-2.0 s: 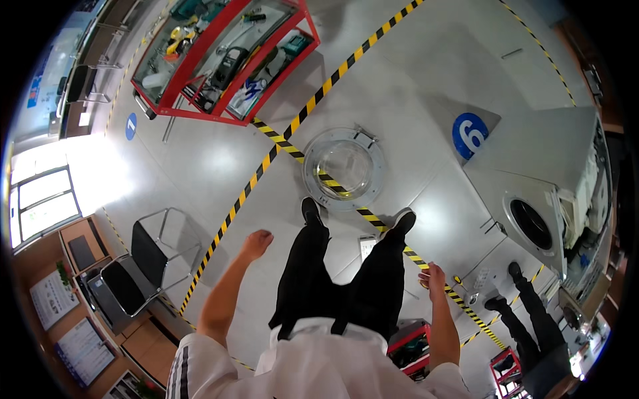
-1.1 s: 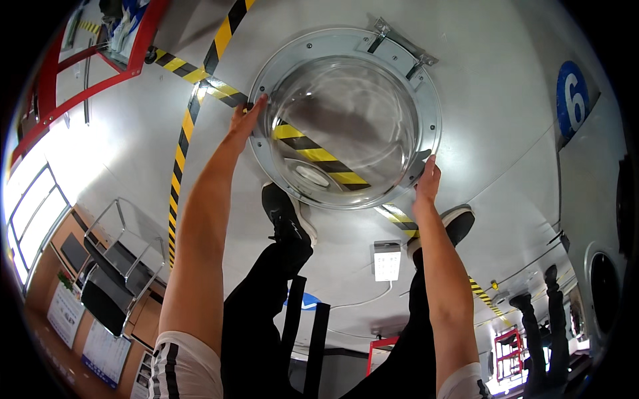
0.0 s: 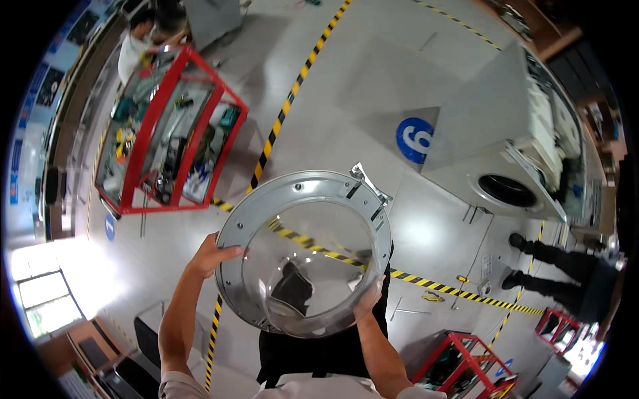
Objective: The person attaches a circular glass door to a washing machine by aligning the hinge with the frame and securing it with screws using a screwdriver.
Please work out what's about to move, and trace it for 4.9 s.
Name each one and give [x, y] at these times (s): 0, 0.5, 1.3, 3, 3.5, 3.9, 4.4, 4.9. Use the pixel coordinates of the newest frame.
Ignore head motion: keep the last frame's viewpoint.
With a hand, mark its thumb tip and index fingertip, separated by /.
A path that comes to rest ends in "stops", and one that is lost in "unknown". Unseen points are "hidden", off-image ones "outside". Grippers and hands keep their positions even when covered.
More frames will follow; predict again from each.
round glass washing machine door: [305, 253] [390, 286] [518, 219] [468, 204] [469, 209] [461, 202] stops
left hand: [243, 250]/[245, 240] [397, 362]/[414, 318] [523, 247]/[549, 222] [458, 237]/[461, 216] [454, 245]/[456, 225] [449, 246]/[441, 230] [450, 248]/[443, 234] [436, 247]/[429, 234]
right hand: [384, 275]/[369, 271] [400, 266]/[388, 253] [544, 240]/[532, 224] [487, 183]/[483, 180] [481, 186]/[480, 183] [483, 178]/[484, 176] stops

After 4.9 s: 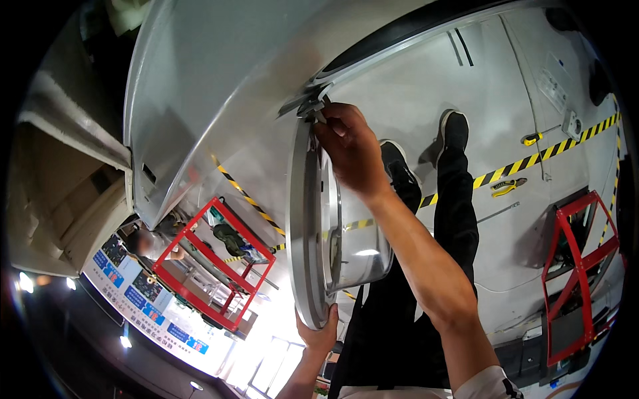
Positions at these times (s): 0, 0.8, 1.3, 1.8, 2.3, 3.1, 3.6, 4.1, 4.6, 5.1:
round glass washing machine door: [324, 224] [322, 235] [322, 240] [324, 235] [324, 225] [329, 235] [334, 242] [349, 295] [339, 308] [337, 296]
left hand: [333, 306]/[313, 299] [333, 312]/[315, 305] [331, 318]/[321, 310] [340, 318]/[324, 308] [336, 319]/[317, 310] [335, 324]/[316, 313] [327, 330]/[305, 318] [318, 362]/[305, 350] [305, 373]/[294, 364] [296, 361]/[286, 348]
right hand: [317, 131]/[320, 117] [314, 127]/[317, 115] [313, 125]/[317, 114] [309, 129]/[313, 118] [306, 121]/[318, 107] [315, 121]/[329, 103] [329, 124]/[342, 111] [427, 183]/[412, 164] [439, 191]/[425, 154] [439, 211]/[426, 189]

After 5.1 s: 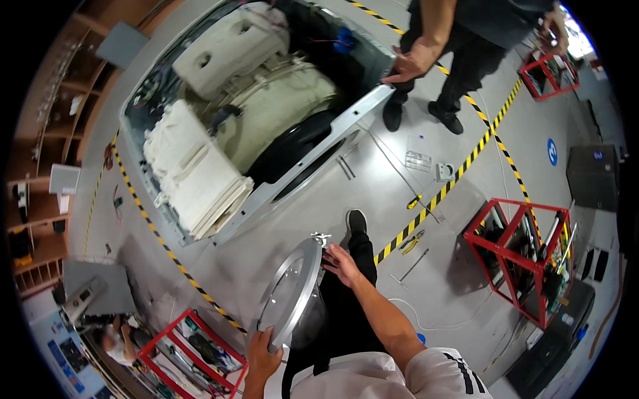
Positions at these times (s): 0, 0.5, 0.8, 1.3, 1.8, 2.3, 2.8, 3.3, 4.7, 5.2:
round glass washing machine door: [294, 297] [251, 318] [239, 348] outside hidden [99, 203] [167, 119] [177, 116] [185, 108] [185, 108]
left hand: [279, 348]/[271, 329] [271, 352]/[259, 335] [263, 370]/[247, 355] outside unknown
right hand: [332, 247]/[328, 245] [347, 269]/[349, 263] [343, 267]/[344, 255] [294, 278]/[296, 279] [215, 283]/[190, 297] [263, 133]/[268, 138] [275, 79]/[288, 90] [273, 88]/[290, 98] [447, 309]/[443, 307] [506, 307]/[502, 305]

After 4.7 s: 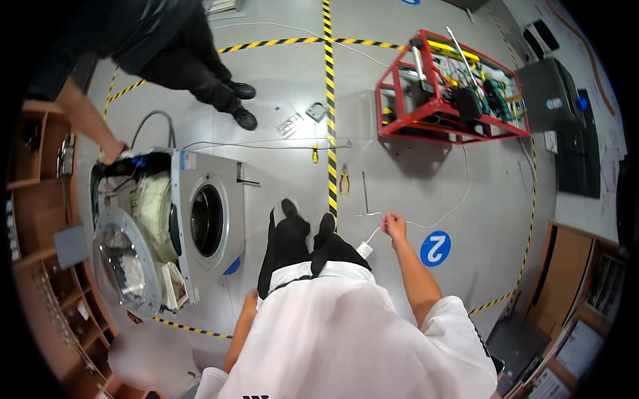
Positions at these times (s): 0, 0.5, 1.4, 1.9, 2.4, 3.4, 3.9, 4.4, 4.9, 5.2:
yellow and black screwdriver: [316, 153] [316, 153] [314, 150] [341, 159] [276, 177] [216, 152] [211, 150] [209, 148] [208, 146] [210, 152]
left hand: [262, 288]/[263, 288] [252, 219]/[254, 224] [322, 166]/[321, 159] [355, 172]/[345, 168] [302, 191]/[290, 179] [198, 155]/[202, 155] stops
right hand: [386, 213]/[386, 213] [437, 164]/[436, 164] [463, 255]/[461, 261] [417, 162]/[416, 164] [298, 184]/[295, 176] [235, 161]/[235, 153] [229, 159]/[229, 150] [228, 157]/[224, 145] [229, 155]/[222, 146] [228, 163]/[229, 156]

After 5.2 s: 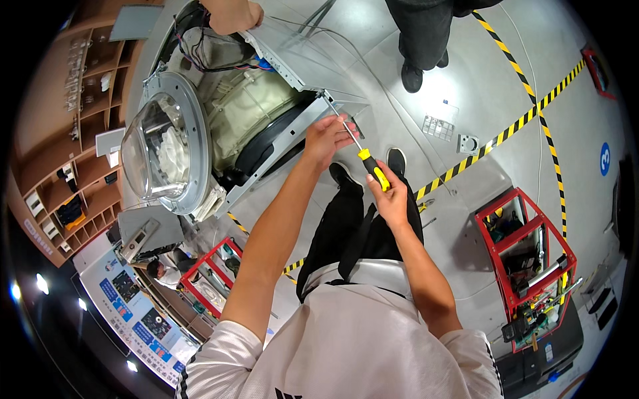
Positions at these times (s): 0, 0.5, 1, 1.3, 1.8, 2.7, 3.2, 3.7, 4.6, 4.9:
right hand: [370, 177]/[376, 163] [368, 164]/[376, 153] [366, 165]/[377, 154] [365, 162]/[362, 165] [363, 167]/[365, 166] [366, 169]/[379, 160] [377, 158]/[365, 167] [376, 157]/[361, 167] [365, 161]/[365, 164] [376, 156]/[360, 165]

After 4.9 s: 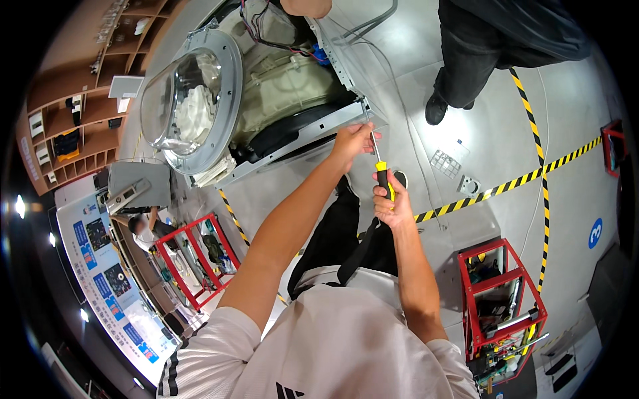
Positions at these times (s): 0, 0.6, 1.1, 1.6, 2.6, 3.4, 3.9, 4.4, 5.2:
yellow and black screwdriver: [381, 169] [379, 169] [386, 168] [384, 196] [249, 223] [244, 220] stops
left hand: [372, 124]/[375, 130] [374, 134]/[379, 136] [379, 132]/[381, 137] [372, 163]/[376, 168] [236, 203]/[246, 200] [235, 199]/[243, 199] [234, 199]/[242, 198] stops
right hand: [392, 171]/[376, 175] [386, 173]/[375, 173] [397, 171]/[380, 174] [393, 199]/[380, 205] [247, 233]/[255, 224] [241, 231]/[248, 223] [239, 234]/[245, 222] [241, 233]/[249, 222] [244, 228]/[240, 231]

